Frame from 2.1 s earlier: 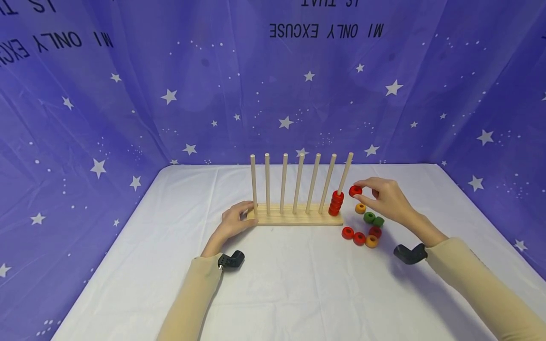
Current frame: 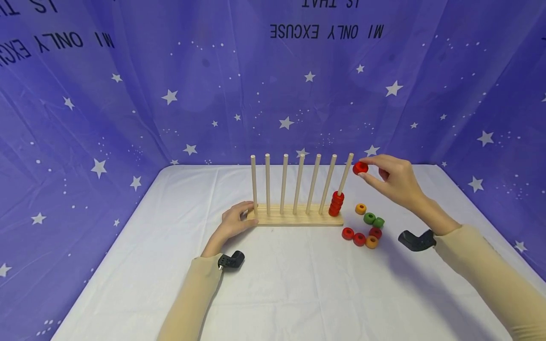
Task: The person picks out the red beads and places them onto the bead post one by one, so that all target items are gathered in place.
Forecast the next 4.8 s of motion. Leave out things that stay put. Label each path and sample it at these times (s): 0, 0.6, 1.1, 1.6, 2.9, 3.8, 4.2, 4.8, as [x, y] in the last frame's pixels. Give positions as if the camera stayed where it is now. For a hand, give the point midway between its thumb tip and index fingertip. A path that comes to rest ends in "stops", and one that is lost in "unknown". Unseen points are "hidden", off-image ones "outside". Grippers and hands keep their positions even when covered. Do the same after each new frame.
red wooden bead: [361, 168] [362, 160] [361, 157] [358, 155] [352, 153] [351, 157] [350, 159] [349, 164]
right hand: [362, 170] [364, 162] [360, 159] [359, 157] [352, 154] [350, 158] [350, 160] [349, 164]

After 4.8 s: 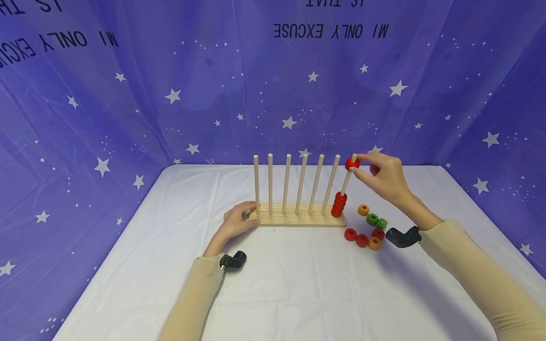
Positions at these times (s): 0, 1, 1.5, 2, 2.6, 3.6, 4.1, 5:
red wooden bead: [352, 165] [350, 172] [349, 175] [348, 180] [345, 187] [342, 192] stops
right hand: [353, 165] [350, 173] [349, 176] [348, 180] [346, 187] [347, 194] [353, 204] [354, 219]

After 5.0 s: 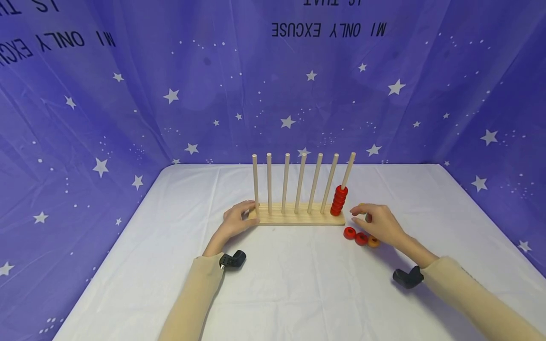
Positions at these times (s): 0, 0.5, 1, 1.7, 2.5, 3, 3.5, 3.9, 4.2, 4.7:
red wooden bead: [349, 233] [349, 233] [349, 233] [349, 232] [349, 231] [351, 229] [352, 225] [352, 221] [353, 217] [355, 209]
right hand: [353, 218] [349, 226] [348, 229] [348, 234] [348, 233] [349, 230] [349, 227] [351, 222] [351, 219] [354, 211]

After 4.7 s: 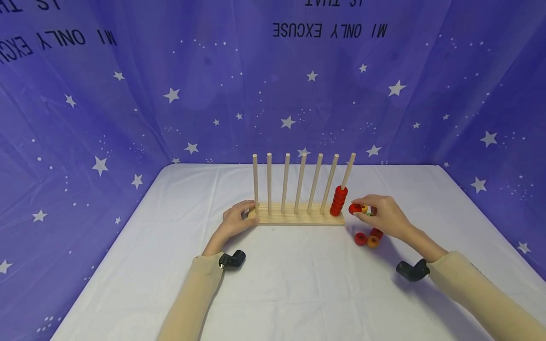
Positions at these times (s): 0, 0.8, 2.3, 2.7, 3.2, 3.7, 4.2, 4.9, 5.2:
red wooden bead: [355, 209] [358, 197] [361, 172] [361, 168] [361, 163] [362, 158] [362, 156] [357, 152] [356, 152]
right hand: [354, 211] [357, 198] [361, 174] [361, 169] [361, 164] [362, 159] [361, 157] [357, 152] [355, 152]

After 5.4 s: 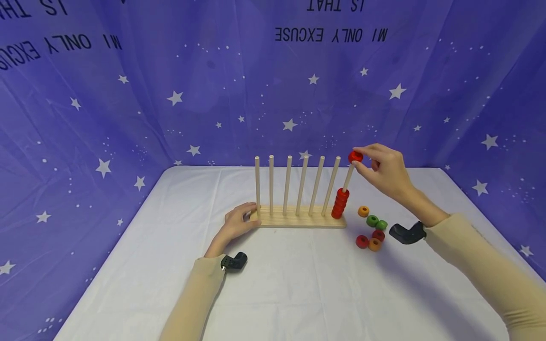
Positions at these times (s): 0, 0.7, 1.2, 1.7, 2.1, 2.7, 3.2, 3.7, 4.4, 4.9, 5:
red wooden bead: [356, 156] [355, 158] [354, 159] [354, 159] [354, 158] [353, 162] [353, 166] [352, 171] [350, 176] [348, 179] [348, 180]
right hand: [354, 156] [354, 159] [352, 159] [352, 159] [353, 159] [352, 163] [352, 167] [351, 172] [350, 176] [347, 180] [347, 181]

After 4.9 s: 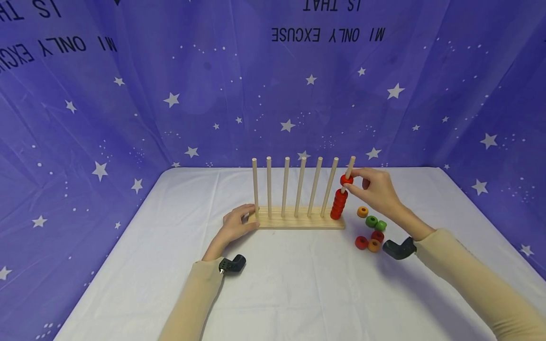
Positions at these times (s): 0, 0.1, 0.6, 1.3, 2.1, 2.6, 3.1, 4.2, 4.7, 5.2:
right hand: [345, 181] [345, 182] [345, 185] [344, 188] [343, 190] [345, 191] [350, 193] [355, 210] [355, 215] [358, 223]

